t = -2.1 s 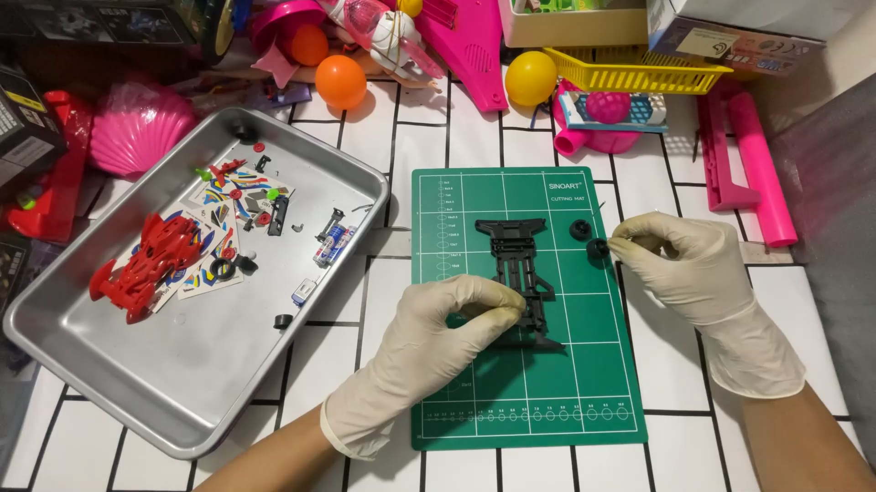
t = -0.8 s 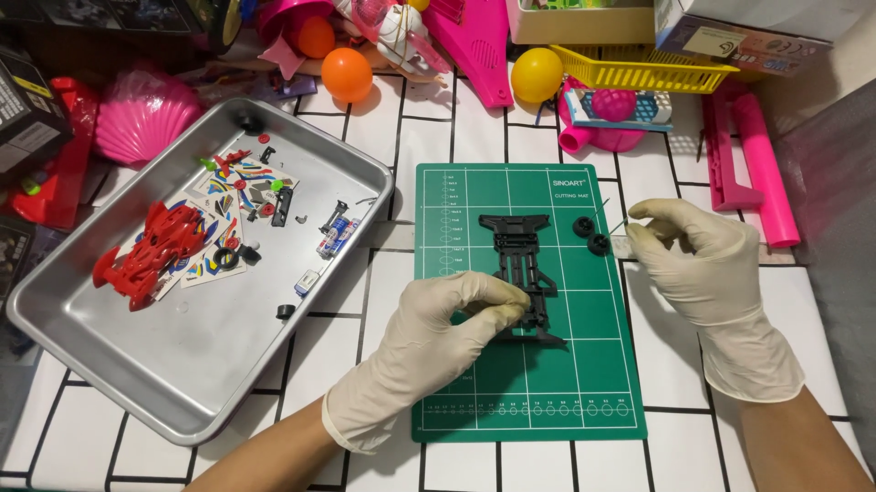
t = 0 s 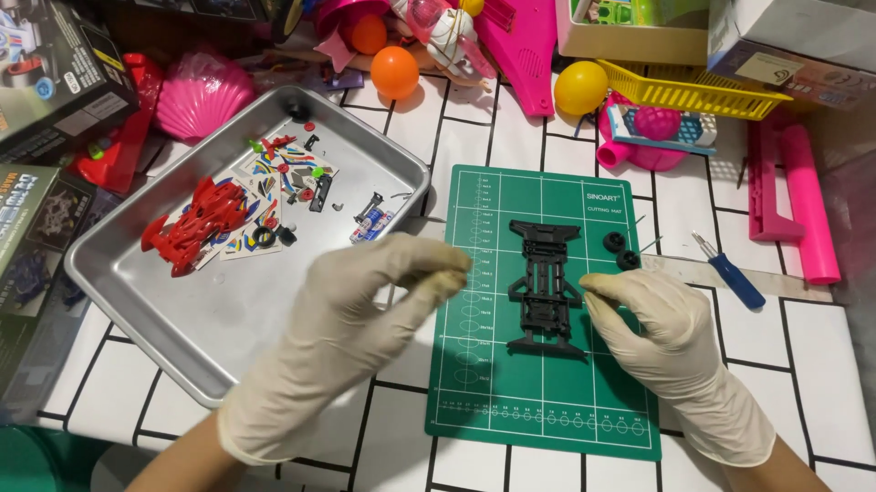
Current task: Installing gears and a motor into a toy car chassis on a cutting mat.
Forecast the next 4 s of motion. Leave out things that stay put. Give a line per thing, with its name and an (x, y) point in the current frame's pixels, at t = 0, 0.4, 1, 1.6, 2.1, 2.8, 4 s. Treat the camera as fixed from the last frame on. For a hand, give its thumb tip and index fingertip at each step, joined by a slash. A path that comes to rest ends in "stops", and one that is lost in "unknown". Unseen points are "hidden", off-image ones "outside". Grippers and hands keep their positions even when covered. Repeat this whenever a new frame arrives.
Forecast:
small dark chassis fitting: hidden hidden (290, 193) (414, 244) (560, 305) (561, 284) (546, 261)
left hand: (455, 286)/(461, 275) (302, 209)/(304, 185) (288, 203)/(295, 186) (438, 243)/(446, 228) (541, 317)/(580, 258) (530, 326)/(528, 271) (517, 377)/(512, 313)
right hand: (588, 291)/(584, 282) (588, 293)/(585, 287) (592, 290)/(590, 288) (586, 290)/(585, 281) (564, 311)/(566, 297) (564, 288)/(565, 282) (553, 257)/(549, 259)

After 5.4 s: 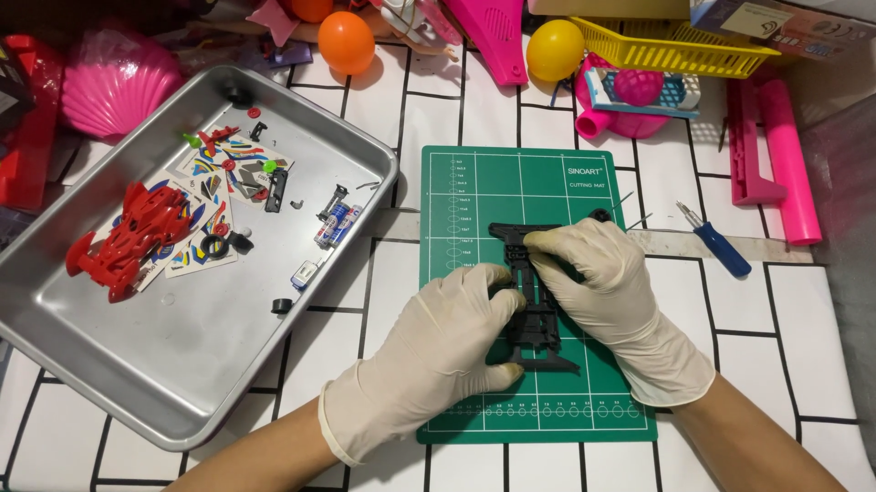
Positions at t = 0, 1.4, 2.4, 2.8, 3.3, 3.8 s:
small metal contact piece: hidden hidden hidden (257, 171) (453, 273) (544, 309)
left hand: (514, 370)/(504, 310) (508, 307)/(488, 306) (247, 189)/(253, 164) (257, 186)/(258, 160) (448, 269)/(453, 251) (548, 303)/(553, 282)
right hand: (533, 247)/(528, 244) (559, 259)/(553, 259) (568, 266)/(565, 269) (572, 266)/(571, 266) (559, 301)/(560, 294) (549, 308)/(551, 295)

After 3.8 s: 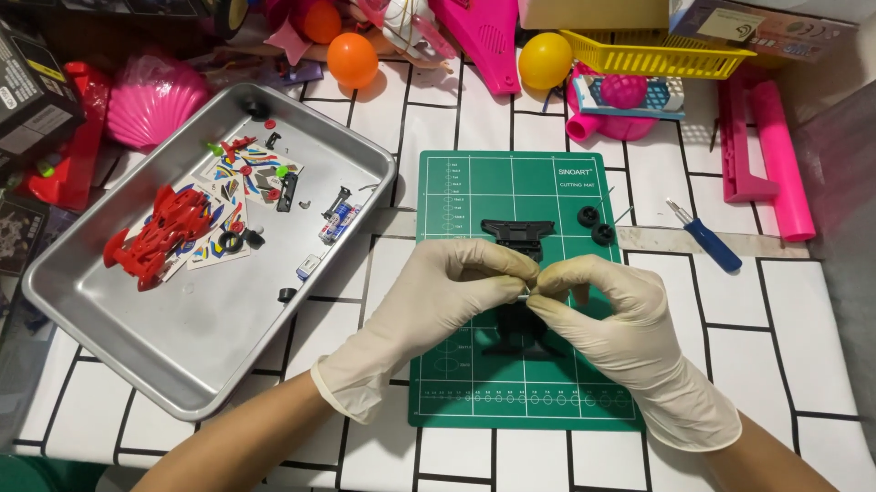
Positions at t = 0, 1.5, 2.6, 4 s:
left hand: (528, 288)/(533, 269) (502, 357)/(499, 289) (504, 357)/(499, 292) (508, 351)/(501, 287)
right hand: (531, 294)/(531, 281) (533, 295)/(524, 296) (528, 296)/(520, 302) (538, 291)/(524, 291)

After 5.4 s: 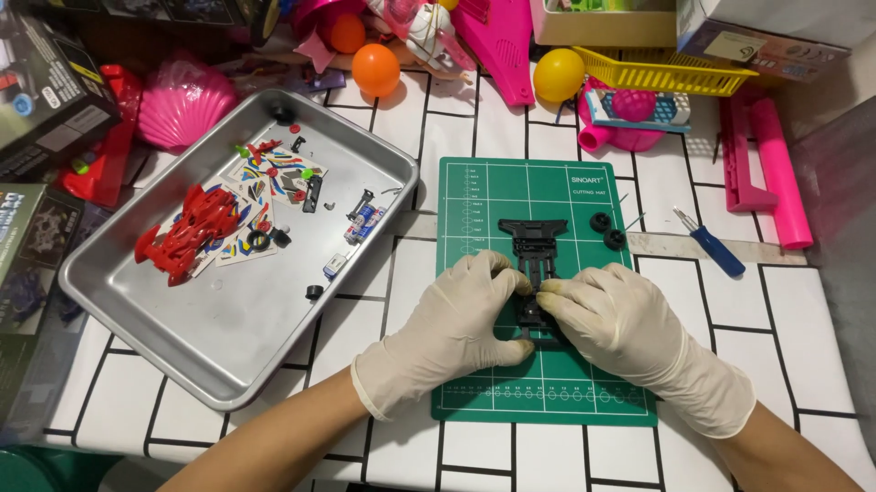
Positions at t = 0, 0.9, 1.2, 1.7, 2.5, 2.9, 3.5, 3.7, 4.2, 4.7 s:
black toy car chassis: (535, 277) (536, 279) (537, 279) (534, 279) (537, 276) (536, 274) (535, 273) (538, 271) (533, 258) (531, 257)
left hand: (524, 346)/(522, 290) (528, 351)/(521, 287) (528, 349)/(523, 287) (529, 348)/(527, 288) (528, 344)/(531, 282) (528, 343)/(531, 282) (532, 340)/(531, 278) (527, 335)/(529, 273) (525, 313)/(521, 256) (521, 313)/(514, 255)
right hand: (552, 290)/(550, 301) (558, 295)/(540, 297) (558, 294)/(540, 295) (558, 289)/(548, 297) (562, 282)/(550, 280) (561, 283)/(550, 285) (557, 282)/(548, 283) (565, 279)/(550, 269) (546, 277)/(536, 253) (546, 283)/(542, 255)

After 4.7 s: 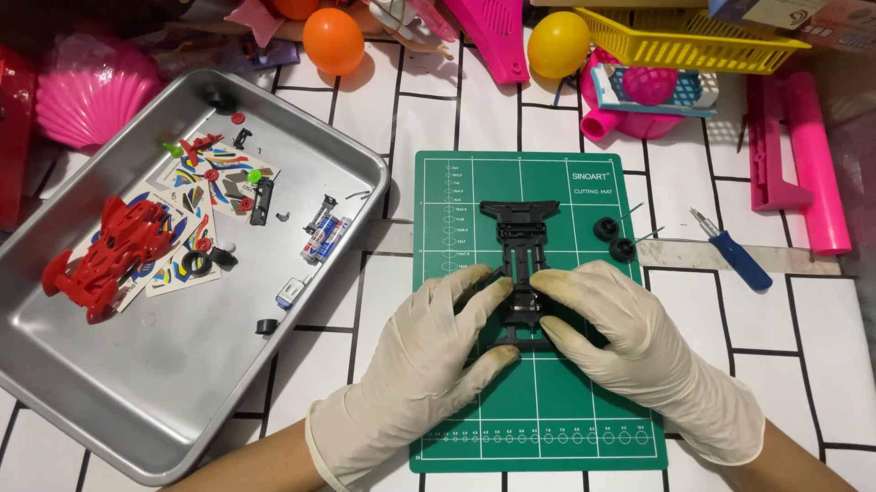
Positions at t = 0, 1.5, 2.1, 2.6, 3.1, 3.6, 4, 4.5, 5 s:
small curved gray clip: (282, 216) (282, 216) (282, 216) (283, 214) (284, 213) (417, 277) (538, 335) (539, 336) (531, 301)
left hand: (512, 349)/(504, 281) (501, 355)/(502, 289) (501, 360)/(501, 287) (243, 214)/(287, 208) (280, 211)/(269, 227) (432, 317)/(483, 275) (509, 342)/(539, 300) (522, 342)/(549, 305) (508, 361)/(494, 273)
right hand: (541, 313)/(538, 282) (535, 322)/(534, 286) (535, 322)/(534, 286) (540, 329)/(539, 288) (553, 321)/(553, 293) (569, 322)/(574, 290) (555, 354)/(560, 305) (553, 343)/(556, 301) (536, 302)/(531, 299)

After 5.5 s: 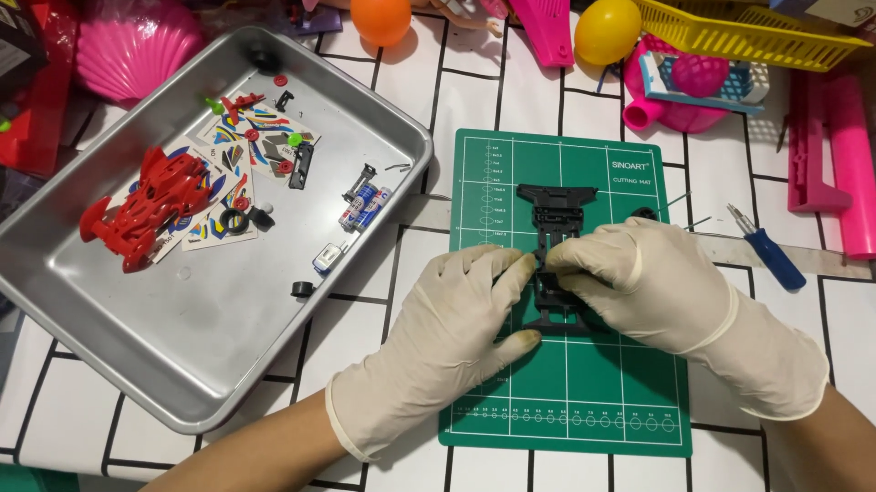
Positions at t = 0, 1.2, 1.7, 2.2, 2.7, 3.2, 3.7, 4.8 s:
right hand: (565, 271)/(553, 268) (561, 258)/(555, 267) (567, 257)/(541, 243) (563, 272)/(545, 240) (560, 265)/(543, 240) (562, 264)/(542, 243) (563, 261)/(543, 240) (576, 251)/(554, 234)

